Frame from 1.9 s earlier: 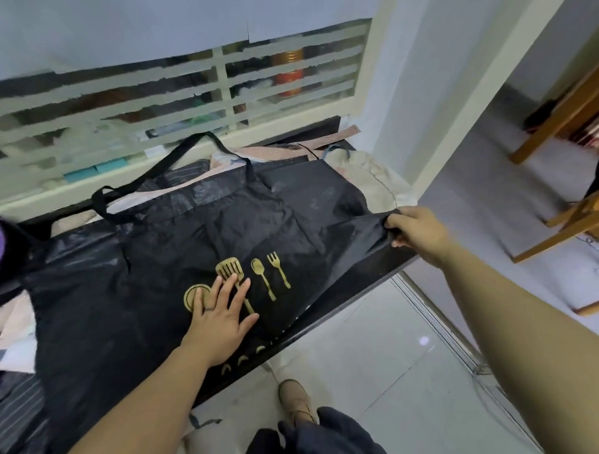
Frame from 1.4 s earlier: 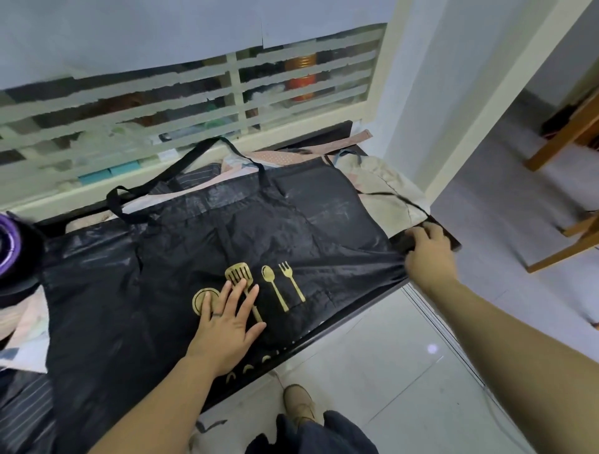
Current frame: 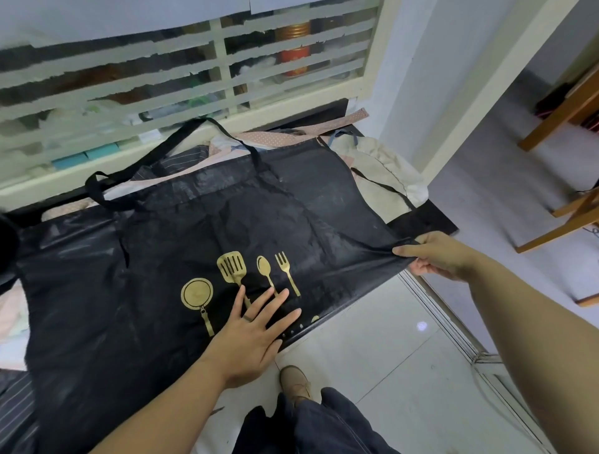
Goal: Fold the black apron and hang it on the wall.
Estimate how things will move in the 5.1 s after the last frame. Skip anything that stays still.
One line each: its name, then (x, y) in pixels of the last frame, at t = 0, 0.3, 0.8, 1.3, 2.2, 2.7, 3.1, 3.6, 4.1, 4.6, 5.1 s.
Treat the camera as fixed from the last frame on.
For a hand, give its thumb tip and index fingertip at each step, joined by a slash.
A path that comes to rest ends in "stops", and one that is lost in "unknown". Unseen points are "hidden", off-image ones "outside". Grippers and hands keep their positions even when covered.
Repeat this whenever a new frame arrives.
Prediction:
black apron with gold print: (201, 262) (203, 260) (219, 268) (219, 273) (198, 287) (206, 284) (211, 281) (218, 275) (214, 267) (213, 295) (216, 281)
left hand: (280, 340)/(294, 306) (286, 345)/(296, 307) (211, 390)/(210, 350) outside/(34, 427) outside (37, 441)/(22, 422) (31, 451)/(9, 434) (206, 397)/(200, 354) (177, 366)/(185, 342) (142, 344)/(138, 355) (127, 289)/(109, 307)
right hand: (394, 254)/(415, 256) (408, 238)/(411, 229) (225, 361)/(209, 313) (197, 403)/(206, 351) (212, 364)/(162, 343) (219, 369)/(161, 353) (218, 392)/(215, 341) (261, 356)/(258, 318) (298, 301)/(279, 293) (280, 257)/(286, 262) (245, 222)/(256, 227)

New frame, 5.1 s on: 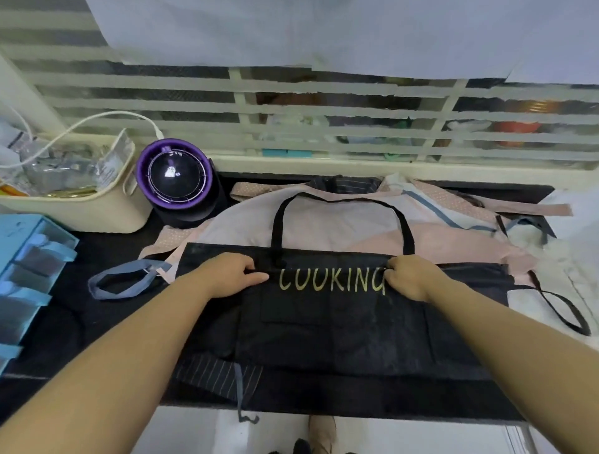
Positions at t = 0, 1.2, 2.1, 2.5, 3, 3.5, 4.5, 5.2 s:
black apron with gold print: (335, 309) (332, 303) (329, 303) (332, 298) (333, 294) (339, 300) (331, 291) (328, 284)
left hand: (268, 274)/(249, 281) (142, 301)/(144, 292) (153, 303)/(161, 288) (171, 278)/(171, 253) (299, 282)/(295, 252) (303, 285)/(298, 256) (284, 341)/(296, 299) (206, 279)/(203, 287)
right hand: (385, 268)/(393, 279) (301, 284)/(300, 273) (278, 346)/(260, 303) (320, 253)/(322, 255) (325, 248)/(326, 248) (406, 282)/(418, 259) (324, 363)/(321, 308) (371, 293)/(372, 298)

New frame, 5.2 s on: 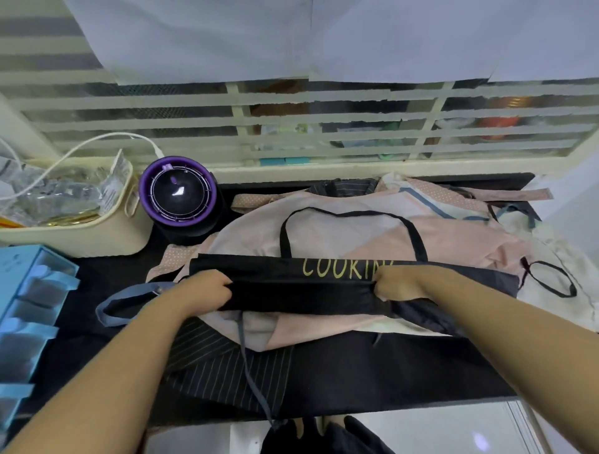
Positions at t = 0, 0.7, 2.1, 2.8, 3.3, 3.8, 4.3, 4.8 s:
black apron with gold print: (342, 286) (328, 279) (364, 287) (357, 296) (349, 299) (344, 293) (336, 292) (331, 290)
left hand: (220, 294)/(219, 302) (182, 271)/(174, 261) (366, 264)/(359, 262) (362, 271)/(353, 275) (356, 271)/(348, 274) (286, 260)/(289, 249) (265, 325)/(293, 294) (258, 273)/(245, 281)
right hand: (383, 290)/(385, 295) (365, 276)/(371, 275) (424, 262)/(430, 270) (439, 269)/(451, 285) (408, 301)/(411, 282) (403, 303)/(401, 282) (364, 332)/(356, 302) (394, 292)/(404, 297)

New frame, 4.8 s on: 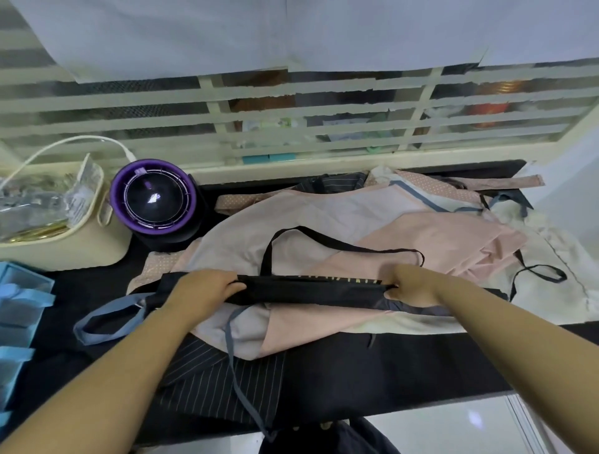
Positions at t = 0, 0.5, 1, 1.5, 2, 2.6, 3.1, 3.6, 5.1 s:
black apron with gold print: (323, 292) (331, 288) (350, 291) (346, 291) (350, 286) (346, 265) (297, 278) (296, 282) (329, 249)
left hand: (245, 278)/(233, 288) (263, 279)/(270, 267) (341, 309)/(334, 284) (351, 314)/(347, 279) (352, 309)/(343, 280) (384, 316)/(380, 287) (255, 296)/(262, 292) (241, 273)/(238, 269) (296, 196)/(326, 188)
right hand: (387, 291)/(398, 296) (383, 280)/(388, 289) (411, 279)/(410, 284) (457, 298)/(459, 301) (390, 275)/(391, 276) (368, 272)/(351, 271) (343, 292)/(318, 273) (342, 295)/(315, 276) (372, 211)/(372, 207)

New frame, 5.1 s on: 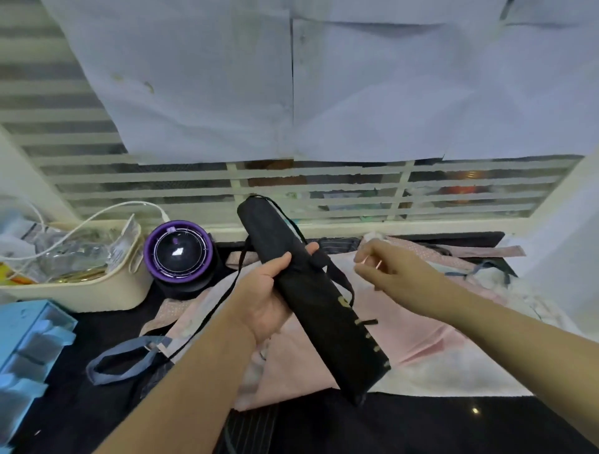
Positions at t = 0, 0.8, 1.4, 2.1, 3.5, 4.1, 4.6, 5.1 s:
black apron with gold print: (316, 300) (335, 207) (318, 236) (315, 236) (322, 230) (319, 230) (322, 216) (331, 208)
left hand: (292, 255)/(316, 250) (328, 222)/(349, 224) (308, 203)/(327, 208) (287, 158)/(328, 196) (322, 228)/(311, 204) (339, 228)/(334, 194) (323, 216)/(306, 187) (335, 209)/(328, 197)
right hand: (351, 270)/(352, 267) (336, 234)/(336, 254) (324, 255)/(356, 259) (318, 257)/(359, 262) (336, 200)/(333, 193) (351, 202)/(359, 182) (354, 157)/(361, 147) (347, 156)/(353, 151)

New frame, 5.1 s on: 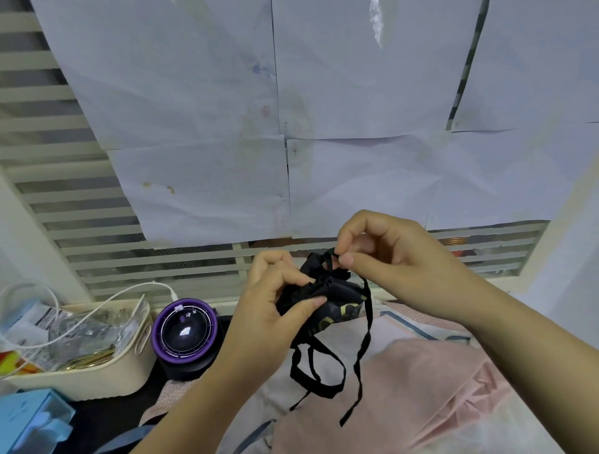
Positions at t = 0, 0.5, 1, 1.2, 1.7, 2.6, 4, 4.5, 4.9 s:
black apron with gold print: (323, 300) (326, 294) (320, 293) (311, 290) (324, 292) (348, 279) (338, 268) (340, 271) (334, 286)
left hand: (327, 299)/(320, 289) (330, 299)/(329, 286) (328, 289)/(309, 267) (321, 267)/(296, 257) (315, 267)/(311, 270) (317, 251)/(339, 254) (311, 272)/(316, 274) (310, 236)/(340, 231) (311, 261)/(332, 255)
right hand: (332, 256)/(336, 258) (331, 250)/(329, 245) (336, 279)/(337, 267) (338, 280)/(343, 261) (324, 281)/(317, 269) (357, 262)/(353, 256) (339, 251)/(332, 241) (345, 268)/(332, 254) (340, 276)/(329, 265)

